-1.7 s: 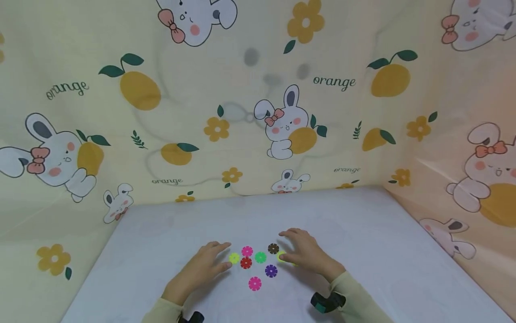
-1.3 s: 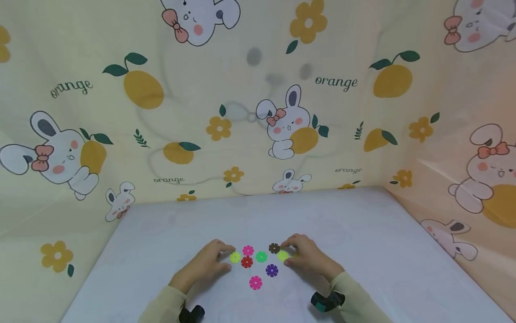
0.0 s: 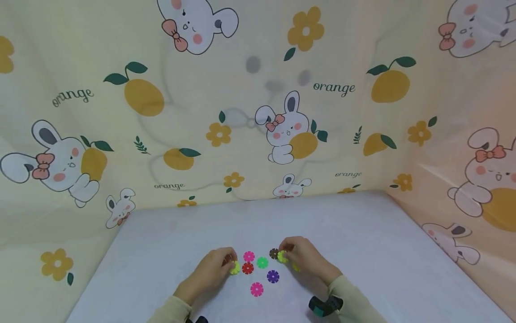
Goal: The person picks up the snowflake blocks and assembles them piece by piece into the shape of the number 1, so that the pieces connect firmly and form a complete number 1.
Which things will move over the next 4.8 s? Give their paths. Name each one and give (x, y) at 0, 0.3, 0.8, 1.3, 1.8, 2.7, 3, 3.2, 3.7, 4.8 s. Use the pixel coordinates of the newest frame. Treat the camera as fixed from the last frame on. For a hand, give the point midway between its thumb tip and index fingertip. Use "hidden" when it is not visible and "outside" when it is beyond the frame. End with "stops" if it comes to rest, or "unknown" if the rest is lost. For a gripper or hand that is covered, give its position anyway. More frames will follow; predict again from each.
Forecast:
yellow snowflake block: (235, 267) (236, 257) (233, 241) (242, 251) (242, 249) (244, 251) (245, 253) stops
yellow snowflake block: (282, 257) (277, 247) (274, 238) (270, 239) (262, 242) (257, 252) (258, 253) (257, 253) (257, 259) (255, 255)
left hand: (241, 264) (240, 254) (240, 239) (250, 246) (249, 246) (248, 249) (250, 252) (251, 254) (254, 260) (255, 255)
right hand: (285, 253) (280, 242) (277, 234) (274, 233) (265, 239) (260, 248) (261, 248) (260, 249) (259, 257) (261, 251)

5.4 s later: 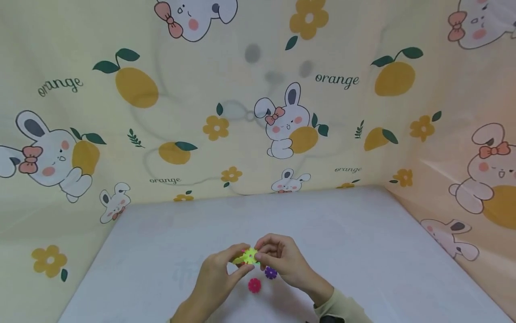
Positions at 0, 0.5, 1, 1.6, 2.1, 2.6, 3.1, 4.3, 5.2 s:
yellow snowflake block: (239, 259) (227, 249) (228, 250) (235, 256) (236, 258) (234, 256) (230, 251) stops
yellow snowflake block: (250, 257) (237, 246) (238, 249) (245, 258) (246, 260) (246, 258) (241, 251) stops
brown snowflake block: hidden (273, 249) (273, 249) (275, 251) (275, 251) (271, 238) (266, 236) (259, 251) (257, 251)
left hand: (256, 257) (247, 246) (249, 248) (257, 258) (257, 258) (256, 258) (252, 250) stops
right hand: (260, 251) (282, 229) (287, 249) (278, 253) (278, 252) (277, 237) (270, 235) (264, 246) (261, 247)

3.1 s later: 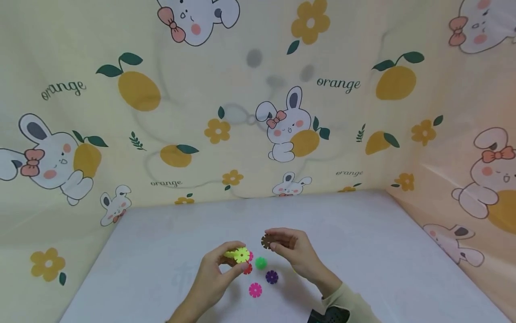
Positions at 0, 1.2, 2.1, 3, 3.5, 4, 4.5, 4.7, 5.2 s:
yellow snowflake block: (231, 255) (233, 258) (231, 258) (230, 260) (230, 262) (231, 262) (234, 265) (233, 266) (231, 269)
brown snowflake block: (267, 240) (260, 255) (258, 255) (254, 256) (252, 259) (254, 260) (254, 259) (253, 260) (249, 263)
left hand: (253, 254) (256, 258) (255, 256) (253, 257) (252, 261) (254, 259) (259, 257) (259, 260) (260, 264)
right hand: (271, 239) (265, 250) (263, 251) (260, 254) (258, 260) (257, 255) (259, 254) (258, 254) (256, 258)

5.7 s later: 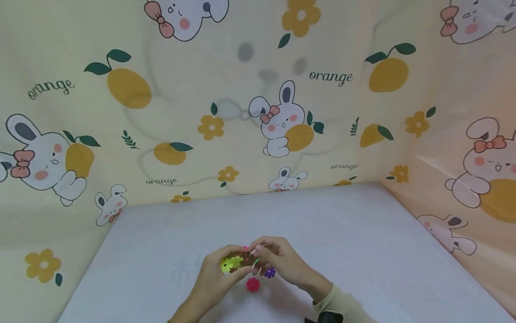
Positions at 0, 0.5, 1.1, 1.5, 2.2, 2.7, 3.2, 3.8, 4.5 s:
yellow snowflake block: (296, 259) (296, 259) (294, 259) (292, 251) (276, 232) (267, 238) (259, 247) (258, 251) (253, 251)
right hand: (255, 250) (285, 243) (300, 259) (297, 252) (278, 233) (268, 239) (261, 247) stops

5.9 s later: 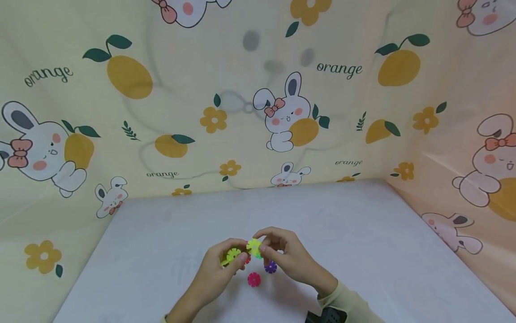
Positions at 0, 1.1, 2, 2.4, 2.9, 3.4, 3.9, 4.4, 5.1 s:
brown snowflake block: (243, 251) (232, 247) (231, 249) (234, 253) (233, 254) (233, 254) (234, 256) stops
yellow snowflake block: (254, 247) (238, 239) (239, 243) (242, 249) (242, 250) (242, 250) (244, 252) stops
pink snowflake block: (254, 279) (254, 279) (254, 280) (257, 280) (261, 251) (262, 239) (259, 242) (257, 244) (254, 248)
left hand: (255, 249) (239, 233) (249, 243) (252, 250) (254, 250) (254, 250) (255, 251) stops
right hand: (260, 243) (265, 244) (255, 282) (258, 281) (263, 250) (262, 238) (260, 239) (260, 242) (257, 245)

